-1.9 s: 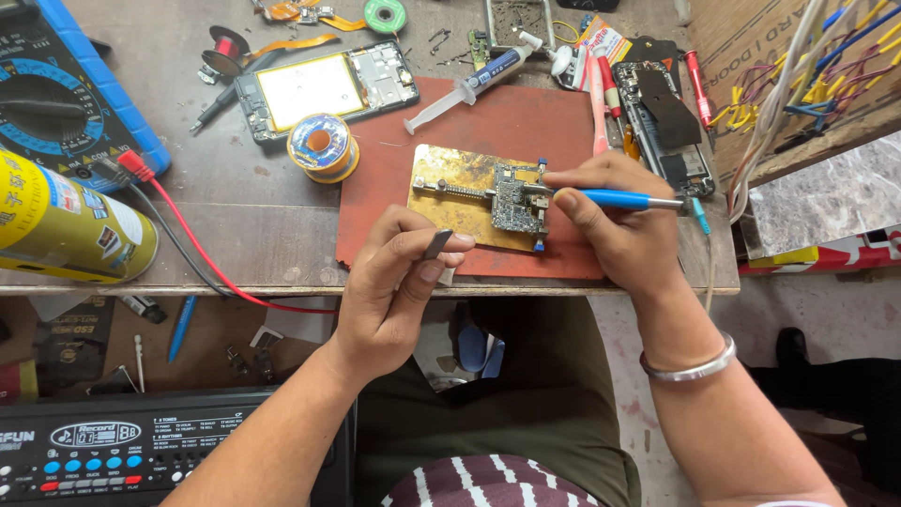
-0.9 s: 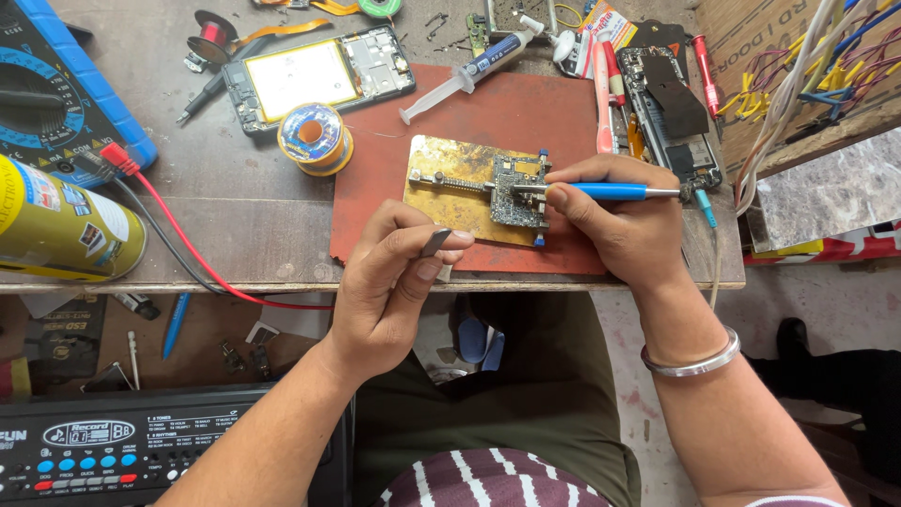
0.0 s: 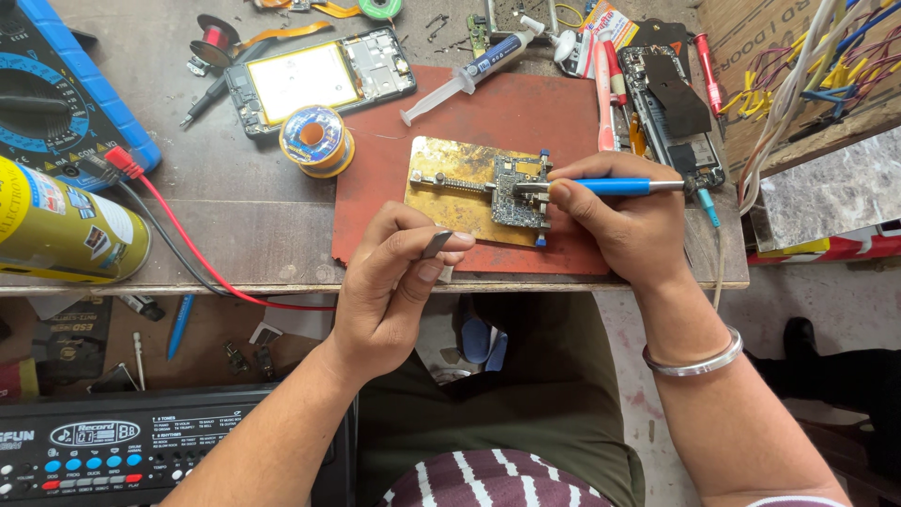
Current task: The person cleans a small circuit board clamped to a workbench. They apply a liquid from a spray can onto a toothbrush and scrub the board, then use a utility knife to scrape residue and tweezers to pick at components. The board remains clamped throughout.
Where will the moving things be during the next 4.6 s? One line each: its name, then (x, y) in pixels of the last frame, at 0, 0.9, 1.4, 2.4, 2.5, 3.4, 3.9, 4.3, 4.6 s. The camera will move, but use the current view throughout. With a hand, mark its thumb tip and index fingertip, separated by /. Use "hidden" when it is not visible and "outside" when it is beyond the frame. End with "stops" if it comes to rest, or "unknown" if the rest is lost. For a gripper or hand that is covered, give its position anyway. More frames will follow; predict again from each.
blue-handled double-ended brush: (604, 186) (601, 188) (603, 186) (607, 193) (607, 190) (637, 150) (621, 172) (606, 177) (606, 184)
right hand: (558, 187)/(559, 179) (556, 191)/(557, 182) (556, 190)/(558, 180) (556, 192)/(560, 182) (557, 192)/(561, 183) (632, 184)/(661, 144) (582, 178)/(570, 165) (558, 173)/(561, 179) (559, 177)/(562, 182)

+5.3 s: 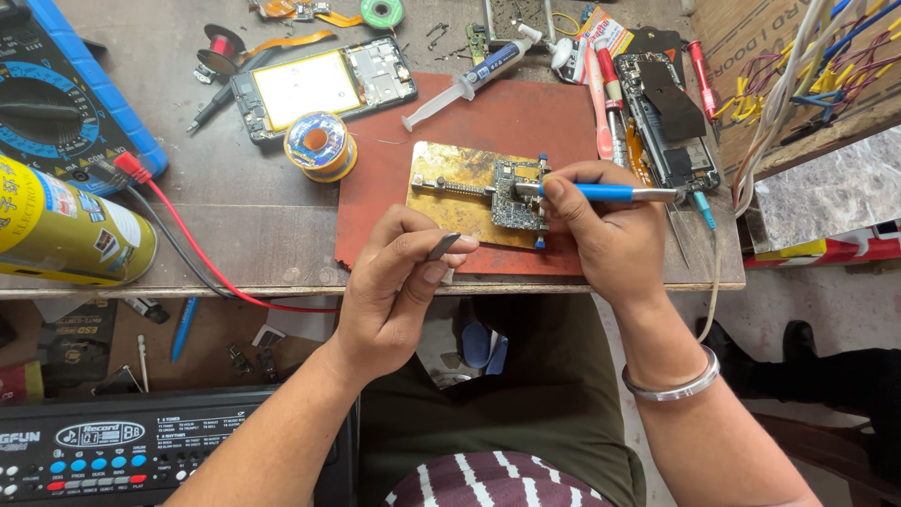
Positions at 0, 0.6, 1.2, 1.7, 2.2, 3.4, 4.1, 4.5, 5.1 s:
blue-handled double-ended brush: (600, 192) (603, 189) (621, 188) (601, 196) (595, 208) (593, 218) (587, 223) (583, 222) (576, 206)
right hand: (554, 182)/(554, 187) (553, 183)/(552, 186) (571, 177)/(568, 179) (550, 192)/(553, 186) (543, 204)/(551, 191) (553, 214)/(554, 204) (541, 212)/(544, 205) (543, 216)/(545, 207) (532, 206)/(537, 191)

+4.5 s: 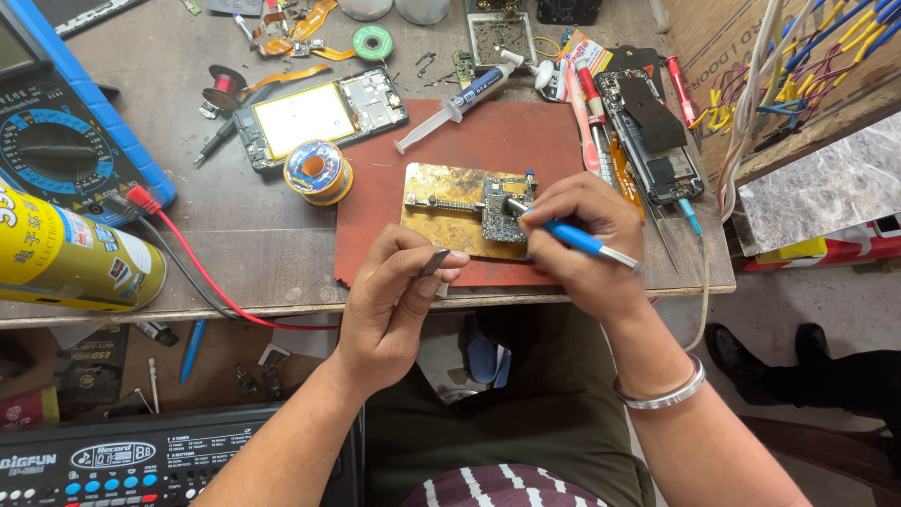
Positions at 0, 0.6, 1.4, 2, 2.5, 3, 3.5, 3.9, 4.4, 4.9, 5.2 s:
blue-handled double-ended brush: (572, 235) (565, 220) (587, 228) (581, 228) (584, 228) (606, 228) (558, 206) (574, 200) (618, 205) (616, 167) (560, 171)
metal tweezers: (432, 265) (432, 264) (434, 263) (434, 263) (433, 264) (426, 259) (379, 209) (380, 202) (386, 206) (374, 209) (378, 244)
small white cloth: (442, 290) (442, 289) (442, 290) (442, 290) (442, 290) (441, 287) (427, 268) (430, 267) (428, 265) (436, 264) (445, 262)
left hand: (435, 275)/(454, 259) (437, 275)/(456, 258) (436, 275)/(454, 258) (435, 275)/(453, 258) (436, 275)/(456, 257) (432, 272)/(451, 255) (394, 229)/(417, 209) (399, 219)/(420, 194) (400, 226)/(421, 207) (381, 227)/(407, 203) (391, 258)/(416, 240)
right hand: (533, 231)/(534, 222) (523, 222)/(526, 207) (529, 215)/(536, 205) (529, 220)/(534, 212) (531, 219)/(537, 214) (535, 215)/(544, 212) (514, 198)/(520, 190) (516, 193)/(524, 187) (570, 180)/(588, 161) (580, 192)/(603, 205) (563, 197)/(588, 174)

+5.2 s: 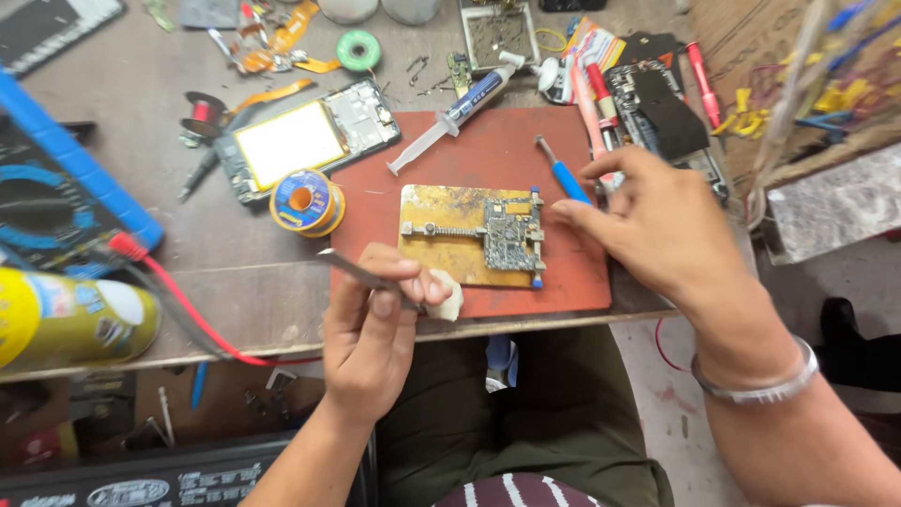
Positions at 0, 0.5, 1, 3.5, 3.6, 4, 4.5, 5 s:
metal tweezers: (373, 282) (341, 329) hidden hidden hidden hidden (376, 306) (493, 295)
small white cloth: (445, 297) (441, 280) (439, 305) hidden (423, 332) (438, 306) (438, 285) (387, 296)
left hand: (387, 296)/(413, 275) (386, 327)/(408, 317) (379, 345)/(389, 366) unknown
right hand: (572, 208)/(599, 180) (620, 213)/(632, 197) (644, 236)/(653, 219) unknown

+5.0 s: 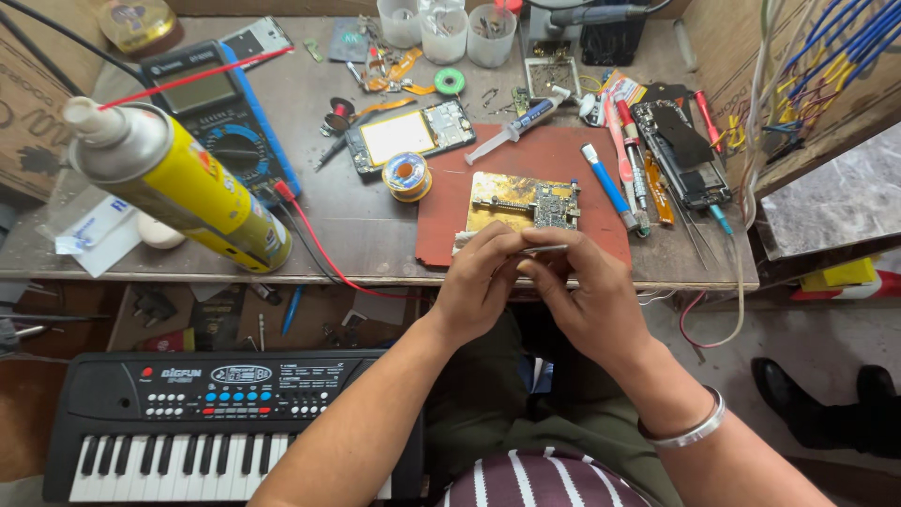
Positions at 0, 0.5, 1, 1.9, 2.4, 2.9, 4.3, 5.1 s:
metal tweezers: (541, 251) (613, 228) (672, 229) (637, 225) (635, 226) (638, 225) (641, 247) (634, 250)
small white cloth: (462, 244) (464, 243) (488, 246) (497, 245) stops
left hand: (517, 261)/(533, 242) (524, 258)/(542, 237) (510, 237)/(498, 204) (472, 210)/(467, 147) (470, 208)/(477, 158) (513, 212)/(519, 171) (529, 229)/(510, 189) (536, 238)/(501, 191)
right hand: (527, 268)/(534, 232) (612, 229)/(607, 219) (684, 211)/(685, 221) (629, 216)/(615, 208) (628, 217)/(614, 209) (631, 219)/(619, 201) (610, 234)/(630, 229) (611, 247)/(627, 236)

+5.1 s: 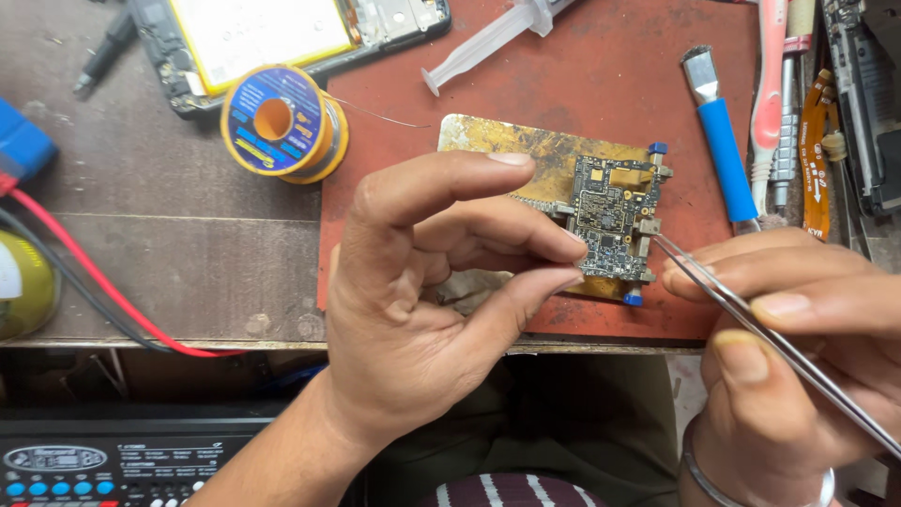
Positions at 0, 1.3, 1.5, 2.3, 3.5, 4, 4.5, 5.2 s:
metal tweezers: (781, 345) (730, 376) (730, 375) (722, 380) stops
left hand: (560, 280)/(491, 182) (565, 299)/(487, 195) (570, 302)/(490, 199) (572, 320)/(498, 207) (575, 320)/(486, 211) (574, 314)/(483, 201) (583, 312)/(487, 191) (575, 320)/(478, 198)
right hand: (723, 320)/(766, 298) (663, 354)/(707, 326) (666, 360)/(716, 326) (681, 384)/(699, 340) (679, 386)/(709, 343) (677, 389)/(705, 345) stops

